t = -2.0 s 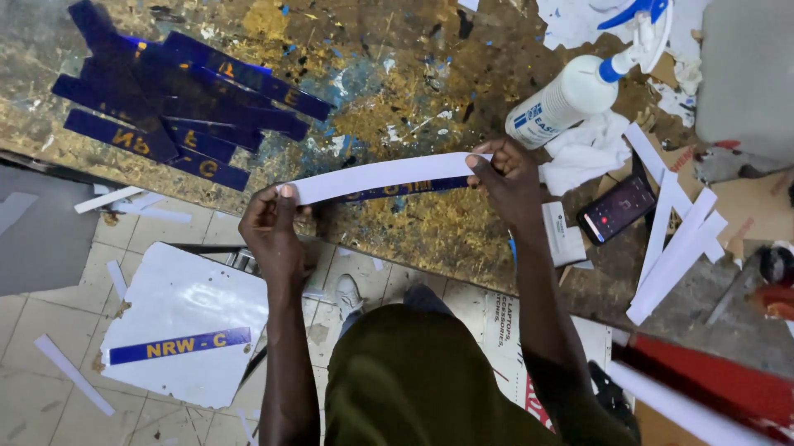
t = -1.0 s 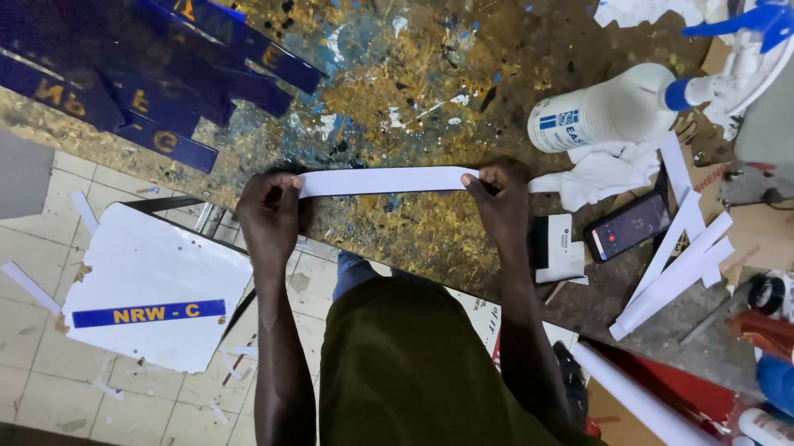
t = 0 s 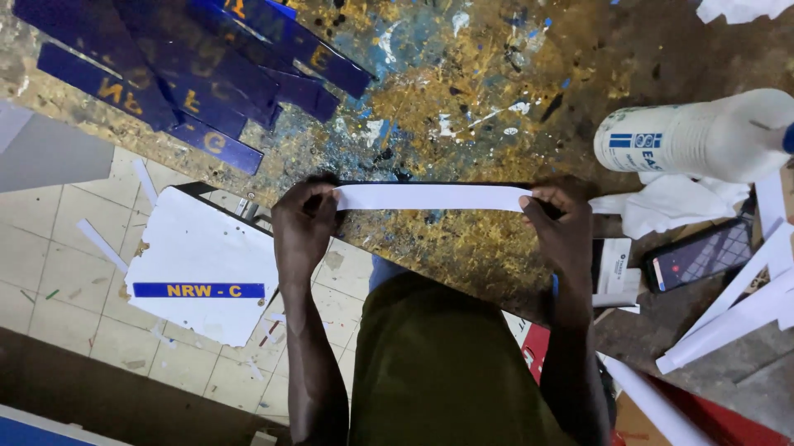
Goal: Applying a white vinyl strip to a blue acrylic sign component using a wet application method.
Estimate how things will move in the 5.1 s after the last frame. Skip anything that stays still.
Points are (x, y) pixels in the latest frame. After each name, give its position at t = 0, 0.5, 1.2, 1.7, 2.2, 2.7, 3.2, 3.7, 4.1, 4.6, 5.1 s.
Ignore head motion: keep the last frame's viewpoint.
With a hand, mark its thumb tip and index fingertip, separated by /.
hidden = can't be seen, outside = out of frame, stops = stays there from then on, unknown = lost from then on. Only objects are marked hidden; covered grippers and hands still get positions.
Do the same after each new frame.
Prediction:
left hand: (332, 190)/(334, 187) (331, 187)/(333, 184) (335, 183)/(339, 183) (330, 184)/(334, 181) (332, 184)/(332, 182) (328, 186)/(329, 183) (328, 186)/(328, 182) (331, 185)/(330, 182) (332, 186)/(331, 183) (321, 198)/(321, 189) (368, 230)/(351, 204)
right hand: (523, 198)/(529, 196) (524, 196)/(530, 195) (527, 193)/(532, 194) (525, 192)/(531, 189) (525, 195)/(531, 190) (532, 194)/(542, 190) (528, 196)/(538, 192) (531, 196)/(539, 189) (550, 198)/(553, 187) (519, 200)/(529, 192) (522, 197)/(530, 187)

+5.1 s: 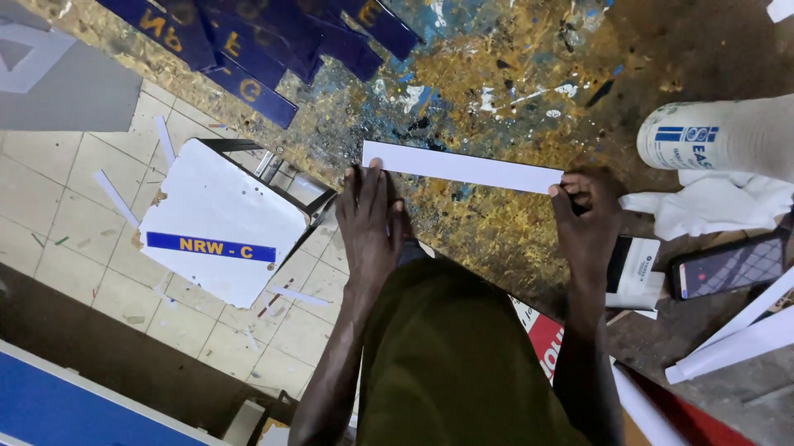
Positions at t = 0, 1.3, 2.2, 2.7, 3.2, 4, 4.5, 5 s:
white vinyl strip: (463, 168) (509, 174) (496, 171) (488, 186) (495, 177) (491, 185) (496, 201) (501, 216)
blue acrylic sign strip lettered MFG - G: hidden hidden hidden hidden (486, 197) (484, 203) (485, 207) (503, 214)
left hand: (399, 201)/(385, 171) (510, 177)/(504, 158) (507, 189)/(485, 164) (481, 190)/(481, 180) (437, 192)/(444, 202) (409, 192)/(411, 199) (366, 178)/(371, 174) (399, 180)/(379, 176)
right hand: (557, 185)/(567, 176) (562, 180)/(569, 159) (539, 185)/(557, 168) (543, 198)/(554, 197) (608, 229)/(593, 232) (605, 234)/(594, 244) (611, 226)/(617, 239) (624, 240)/(641, 246)

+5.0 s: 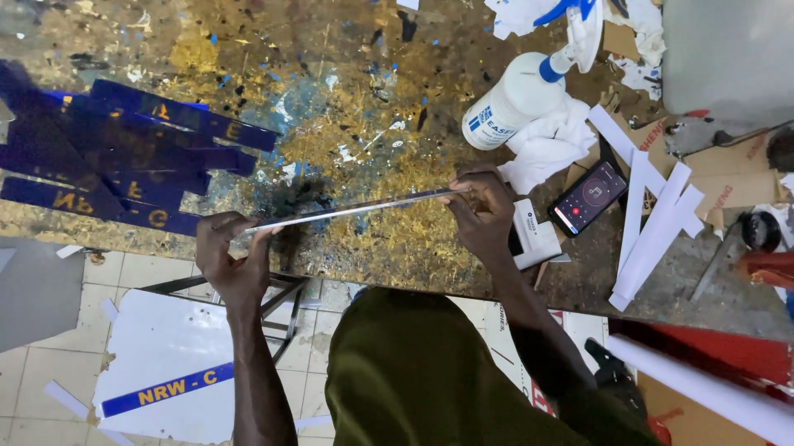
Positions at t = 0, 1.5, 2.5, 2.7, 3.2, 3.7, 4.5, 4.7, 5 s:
white vinyl strip: (354, 211) (372, 217) (385, 217) (386, 211) (386, 209) stops
blue acrylic sign strip lettered MFG - G: (354, 208) hidden hidden hidden hidden hidden hidden hidden (417, 174)
left hand: (272, 219)/(253, 222) (300, 238)/(278, 229) (386, 224)/(393, 213) (384, 221)/(388, 217) stops
right hand: (440, 187)/(454, 185) (463, 188)/(464, 210) (423, 186)/(426, 166) (426, 180)/(427, 169) (426, 179)/(425, 169) (433, 180)/(434, 172) (432, 180)/(436, 179) (430, 182)/(434, 183) (416, 193)/(419, 196)

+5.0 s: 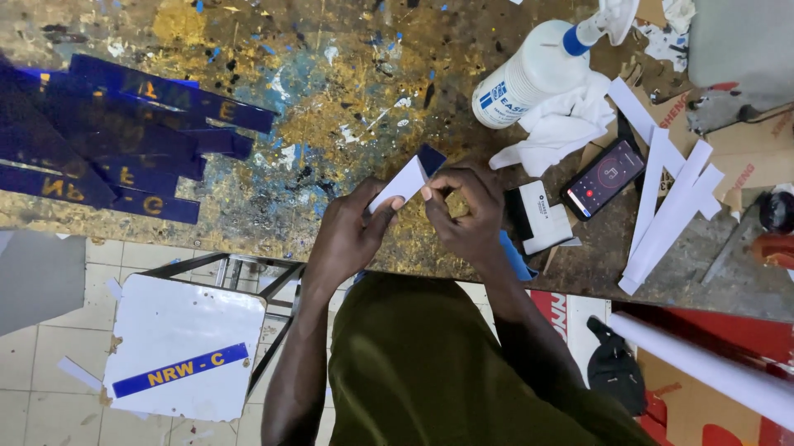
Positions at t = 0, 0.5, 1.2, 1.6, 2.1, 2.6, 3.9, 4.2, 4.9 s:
blue acrylic sign strip lettered MFG - G: (429, 159) (401, 170) (437, 144) hidden hidden hidden hidden hidden (433, 153)
right hand: (429, 181)/(433, 184) (425, 196)/(428, 198) (452, 160)/(455, 163) (452, 164)/(456, 166) (452, 161)/(452, 163) (436, 157)/(447, 156) (446, 171)/(459, 143) (444, 169)/(452, 157) (440, 169)/(444, 167)

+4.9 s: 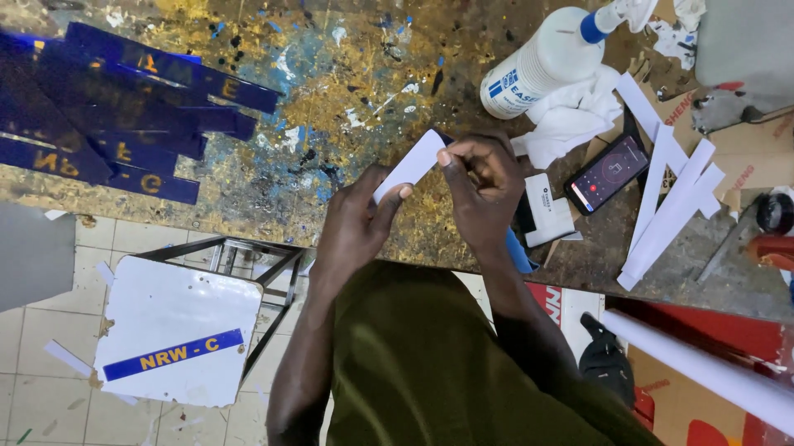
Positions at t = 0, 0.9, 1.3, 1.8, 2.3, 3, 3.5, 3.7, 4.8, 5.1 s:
white vinyl strip: (397, 178) (379, 171) (364, 166) (377, 171) (364, 246) (383, 116) (340, 140) (337, 147) (326, 206) (321, 211)
blue acrylic sign strip lettered MFG - G: (443, 136) (352, 80) (369, 72) (391, 61) (446, 141) (456, 58) (392, 113) (385, 125) hidden hidden
left hand: (404, 193)/(401, 187) (386, 156)/(403, 141) (373, 142)/(390, 158) (389, 145)/(407, 139) (379, 212)/(391, 184) (314, 180)/(319, 167) (259, 168)/(265, 157) (257, 168)/(263, 158) (248, 241)/(234, 242) (248, 245)/(240, 246)
right hand: (451, 152)/(455, 151) (378, 74)/(385, 75) (366, 86)/(379, 62) (399, 88)/(407, 80) (517, 87)/(522, 52) (461, 73)/(465, 70) (429, 123)/(439, 102) (427, 130)/(428, 122) (398, 173)/(406, 184) (390, 179)/(389, 180)

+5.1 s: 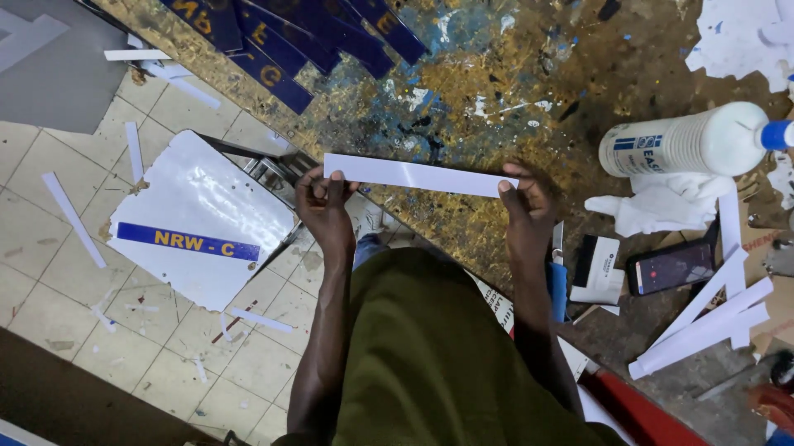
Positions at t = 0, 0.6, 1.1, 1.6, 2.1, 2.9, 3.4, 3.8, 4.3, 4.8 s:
white vinyl strip: (421, 176) (422, 176) (423, 178) (425, 181) (425, 179) (428, 198) (433, 192) (436, 186) (441, 179) (439, 175)
right hand: (506, 177)/(503, 177) (508, 183)/(507, 197) (512, 186)/(509, 187) (513, 190)/(510, 195) (517, 189)/(518, 204) (509, 218)/(505, 221) (521, 209)/(515, 211) (527, 198)/(523, 202) (535, 185)/(532, 190) (530, 180)/(529, 187)

